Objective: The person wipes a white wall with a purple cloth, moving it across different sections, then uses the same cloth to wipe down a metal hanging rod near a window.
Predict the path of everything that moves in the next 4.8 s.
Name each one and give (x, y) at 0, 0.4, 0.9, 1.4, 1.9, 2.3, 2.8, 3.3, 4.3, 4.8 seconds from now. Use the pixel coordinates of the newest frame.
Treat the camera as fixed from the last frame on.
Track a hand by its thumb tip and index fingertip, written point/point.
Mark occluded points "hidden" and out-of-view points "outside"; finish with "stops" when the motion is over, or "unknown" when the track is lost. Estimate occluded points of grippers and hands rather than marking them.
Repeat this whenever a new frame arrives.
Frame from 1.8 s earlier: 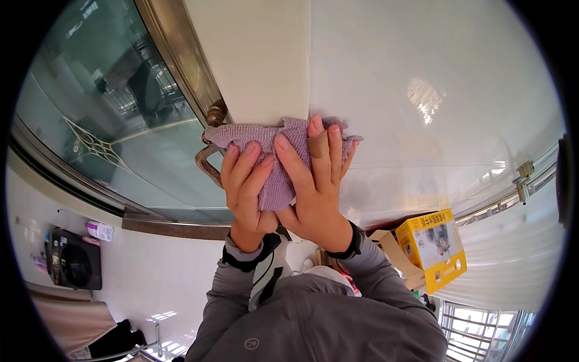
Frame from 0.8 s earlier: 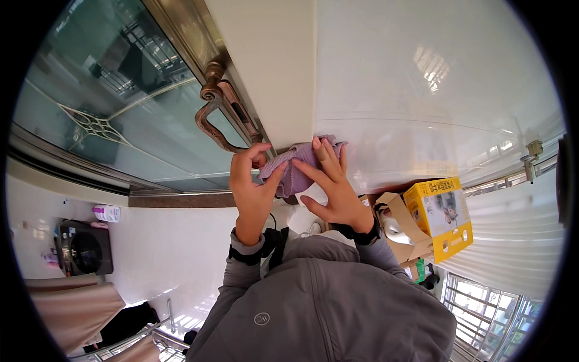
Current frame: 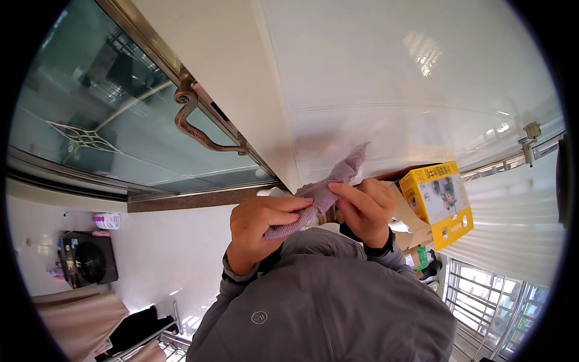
purple cloth: (318, 193) (288, 159) (286, 106) (288, 171) (307, 147) (316, 149) (359, 107) (367, 81) hidden hidden
left hand: (300, 214)/(287, 213) (260, 163)/(244, 157) (294, 177)/(242, 143) (297, 202)/(276, 179) (315, 186)/(298, 155) (306, 181)/(298, 153) (336, 160)/(342, 123) (355, 144)/(340, 98) unknown
right hand: (334, 192)/(330, 180) (305, 156)/(302, 141) (233, 140)/(243, 109) (275, 183)/(271, 176) (290, 150)/(297, 134) (297, 150)/(307, 134) (326, 105)/(354, 79) (331, 95)/(343, 56) unknown

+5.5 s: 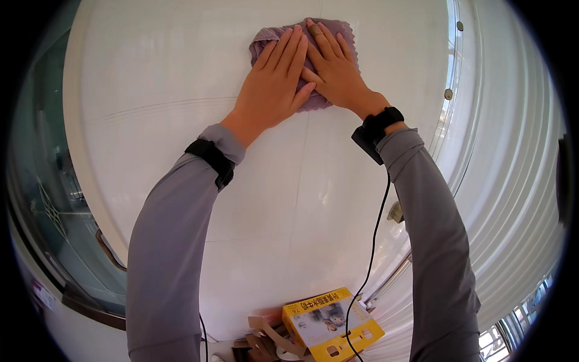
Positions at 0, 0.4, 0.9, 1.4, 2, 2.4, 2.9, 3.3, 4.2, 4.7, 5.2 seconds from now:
purple cloth: (305, 62) (308, 62) (293, 148) (277, 159) (303, 106) (335, 134) (326, 228) (359, 166) (378, 200) (377, 216) (297, 215)
left hand: (312, 80)/(305, 39) (310, 83)/(305, 41) (290, 171)/(283, 141) (278, 186)/(268, 156) (301, 121)/(297, 89) (326, 149)/(329, 120) (315, 248)/(320, 231) (348, 185)/(359, 161) (368, 221)/(377, 200) (362, 232)/(373, 217) (286, 250)/(284, 226)
right hand: (299, 66)/(298, 33) (303, 65)/(298, 34) (283, 162)/(285, 131) (270, 173)/(267, 145) (300, 109)/(306, 77) (325, 136)/(338, 107) (316, 237)/(327, 219) (352, 170)/(364, 146) (372, 208)/(385, 191) (370, 218)/(385, 207) (287, 224)/(290, 203)

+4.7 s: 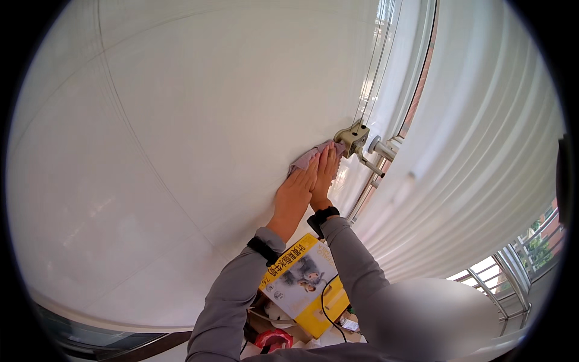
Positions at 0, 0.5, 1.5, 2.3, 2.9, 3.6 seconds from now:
purple cloth: (316, 160) (206, 205) (301, 132) (331, 115) (301, 148) (320, 178)
left hand: (301, 185)/(310, 164) (215, 247)/(197, 225) (287, 170)/(294, 142) (312, 143)/(335, 115) (286, 174)/(299, 150) (315, 202)/(328, 183)
right hand: (308, 164)/(323, 146) (198, 223)/(188, 199) (293, 139)/(308, 107) (316, 122)/(342, 108) (286, 155)/(316, 138) (329, 185)/(335, 170)

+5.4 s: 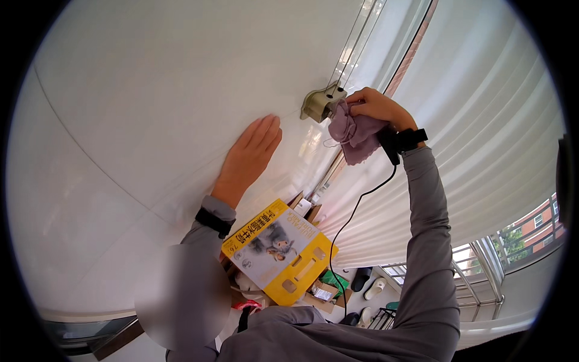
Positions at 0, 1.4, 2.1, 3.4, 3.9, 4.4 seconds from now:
purple cloth: (355, 132) (345, 112) (346, 112) (322, 109) (348, 129) (352, 108)
right hand: (353, 109)/(344, 102) (342, 95)/(332, 87) (351, 103)/(330, 88) (335, 96)/(330, 84) (355, 108)/(351, 94) (347, 90)/(343, 80)

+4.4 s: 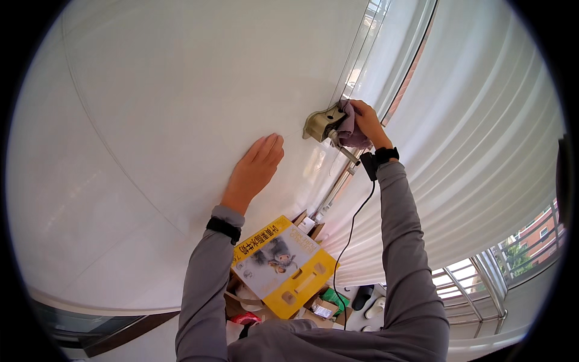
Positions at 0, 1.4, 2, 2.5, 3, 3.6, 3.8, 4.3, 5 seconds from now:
purple cloth: (353, 127) (329, 254) (264, 314) (228, 308) (231, 314) (241, 308) (214, 310) (114, 236) (140, 226)
left hand: (271, 159)/(276, 148) (308, 242)/(302, 221) (259, 319)/(253, 308) (221, 324)/(216, 309) (206, 317)/(207, 309) (234, 314)/(231, 306) (198, 309)/(196, 301) (89, 228)/(85, 217) (163, 239)/(122, 224)
right hand: (348, 110)/(344, 101) (339, 252)/(339, 233) (278, 310)/(270, 288) (250, 301)/(243, 293) (253, 306)/(247, 299) (256, 299)/(250, 294) (235, 304)/(231, 299) (128, 219)/(118, 202) (132, 228)/(115, 217)

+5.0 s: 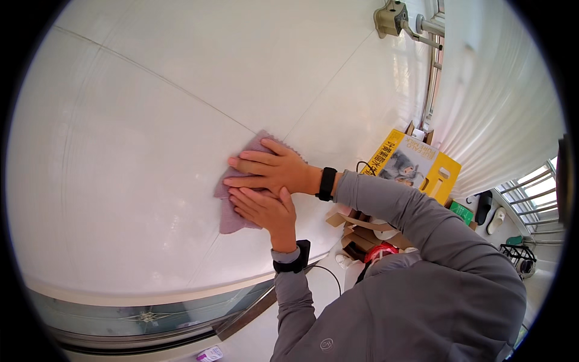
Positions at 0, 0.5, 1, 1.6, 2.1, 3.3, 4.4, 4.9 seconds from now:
purple cloth: (256, 181) (289, 153) (338, 91) (293, 207) (337, 167) (237, 186) (313, 221) (236, 248)
left hand: (284, 184)/(237, 187) (322, 155)/(282, 150) (364, 98)/(347, 68) (315, 215)/(294, 206) (352, 175)/(341, 152) (262, 202)/(225, 203) (317, 239)/(311, 227) (261, 251)/(239, 259)
right hand: (248, 186)/(227, 183) (286, 152)/(269, 144) (339, 80)/(341, 54) (294, 210)/(283, 197) (349, 168)/(347, 145) (244, 204)/(225, 183) (315, 229)/(317, 211) (233, 269)/(219, 267)

